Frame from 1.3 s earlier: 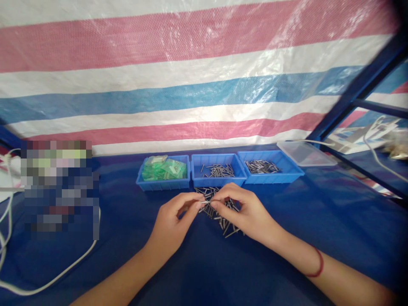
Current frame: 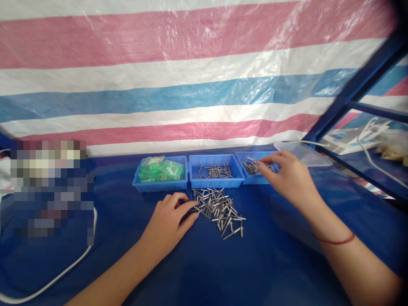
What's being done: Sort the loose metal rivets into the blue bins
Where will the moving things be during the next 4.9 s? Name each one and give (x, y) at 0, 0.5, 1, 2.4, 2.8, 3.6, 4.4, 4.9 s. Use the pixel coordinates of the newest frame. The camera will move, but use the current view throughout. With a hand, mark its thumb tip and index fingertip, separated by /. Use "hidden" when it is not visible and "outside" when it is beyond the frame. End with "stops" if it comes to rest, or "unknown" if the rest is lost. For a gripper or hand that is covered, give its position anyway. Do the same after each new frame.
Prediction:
left hand: (194, 213)/(198, 204) (194, 209)/(197, 210) (200, 212)/(200, 214) (193, 215)/(198, 212) (195, 212)/(202, 208) (200, 212)/(202, 214) (193, 212)/(190, 201) (184, 205)/(186, 209)
right hand: (260, 164)/(258, 165) (229, 187)/(226, 187) (211, 207)/(211, 211) (240, 176)/(238, 177) (211, 212)/(203, 205) (207, 216)/(203, 221) (260, 162)/(259, 163) (237, 179)/(233, 181)

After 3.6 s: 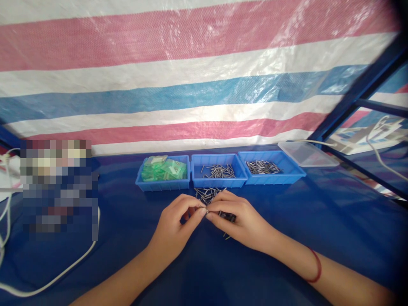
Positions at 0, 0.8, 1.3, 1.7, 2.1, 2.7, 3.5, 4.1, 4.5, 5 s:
silver blind rivet: hidden hidden (194, 203) (206, 207) (207, 207) (252, 155) hidden hidden hidden hidden
left hand: (202, 212)/(204, 213) (195, 211)/(193, 201) (187, 205)/(189, 208) (201, 210)/(201, 211) (205, 215)/(203, 215) (195, 211)/(196, 203) (204, 212)/(200, 197) (199, 208)/(200, 207) (201, 208)/(202, 211) (199, 214)/(200, 208)
right hand: (209, 216)/(206, 220) (264, 161)/(263, 163) (240, 179)/(236, 180) (211, 211)/(210, 210) (213, 208)/(211, 212) (260, 162)/(258, 165) (214, 209)/(212, 215) (212, 211)/(208, 214) (216, 207)/(215, 211) (281, 156)/(281, 160)

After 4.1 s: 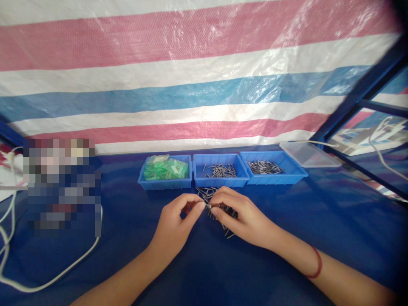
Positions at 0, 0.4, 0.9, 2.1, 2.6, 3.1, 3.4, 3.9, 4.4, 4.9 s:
silver blind rivet: hidden hidden hidden (213, 204) (224, 181) (254, 163) hidden hidden hidden hidden
silver blind rivet: hidden hidden hidden hidden hidden hidden (204, 204) (209, 210) (209, 208) (216, 198)
left hand: (201, 206)/(202, 206) (203, 207)/(204, 210) (201, 213)/(202, 207) (206, 212)/(208, 209) (201, 209)/(203, 200) (189, 203)/(190, 205) (197, 206)/(199, 208) (205, 209)/(205, 209) (206, 209)/(207, 209) (205, 210)/(208, 207)
right hand: (214, 210)/(210, 212) (218, 206)/(217, 210) (283, 156)/(283, 160) (221, 205)/(219, 209) (237, 186)/(235, 190) (257, 168)/(255, 165) (217, 210)/(211, 204) (211, 218)/(212, 222) (213, 213)/(212, 219) (222, 200)/(221, 205)

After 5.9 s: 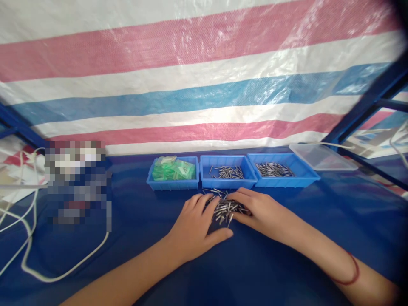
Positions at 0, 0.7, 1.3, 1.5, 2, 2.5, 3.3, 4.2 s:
silver blind rivet: hidden (221, 202) (223, 204) (226, 201) (263, 162) hidden hidden hidden
silver blind rivet: hidden hidden hidden hidden hidden hidden (222, 205) (276, 162)
left hand: (233, 234)/(222, 200) (217, 208)/(222, 202) (224, 211)/(224, 213) (223, 209)/(222, 212) (231, 224)/(230, 212) (228, 222)/(230, 222) (219, 206)/(221, 206) (221, 222)/(221, 216)
right hand: (232, 212)/(226, 204) (236, 203)/(229, 206) (228, 203)/(228, 205) (230, 202)/(229, 204) (274, 170)/(272, 169) (248, 197)/(244, 199) (224, 211)/(222, 213) (280, 163)/(280, 165)

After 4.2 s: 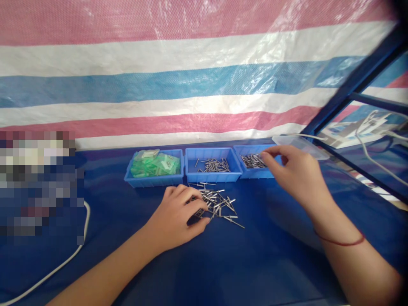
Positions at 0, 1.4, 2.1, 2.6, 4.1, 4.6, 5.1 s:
silver blind rivet: hidden (210, 197) (220, 175) hidden hidden hidden hidden
left hand: (206, 219)/(206, 213) (205, 205)/(208, 207) (201, 204)/(201, 196) (215, 234)/(208, 193) (210, 211)/(213, 208) (205, 206)/(207, 207) (212, 219)/(206, 212)
right hand: (263, 156)/(263, 157) (214, 199)/(214, 201) (232, 180)/(227, 182) (241, 211)/(242, 208) (220, 210)/(219, 213) (216, 210)/(213, 215) (241, 172)/(240, 177)

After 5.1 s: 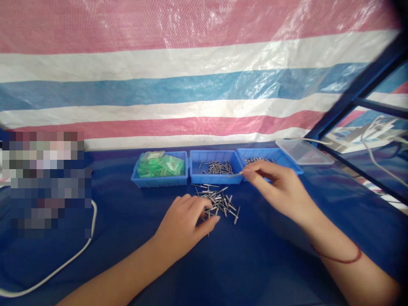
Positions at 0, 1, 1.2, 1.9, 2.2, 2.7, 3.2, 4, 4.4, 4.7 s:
silver blind rivet: hidden hidden hidden hidden hidden hidden hidden (217, 193) (210, 195) (209, 197)
left hand: (216, 219)/(210, 213) (211, 210)/(212, 211) (207, 204)/(207, 202) (206, 202)/(209, 199) (205, 202)/(209, 199) (208, 216)/(208, 203) (203, 206)/(204, 207) (219, 220)/(213, 210) (203, 199)/(204, 199) (204, 199)/(205, 203)
right hand: (245, 174)/(244, 179) (217, 206)/(213, 207) (218, 201)/(214, 201) (213, 207)/(211, 211) (214, 206)/(216, 206) (266, 155)/(267, 156) (234, 185)/(232, 186) (220, 195)/(217, 195) (215, 200)/(211, 199) (213, 203)/(208, 210)

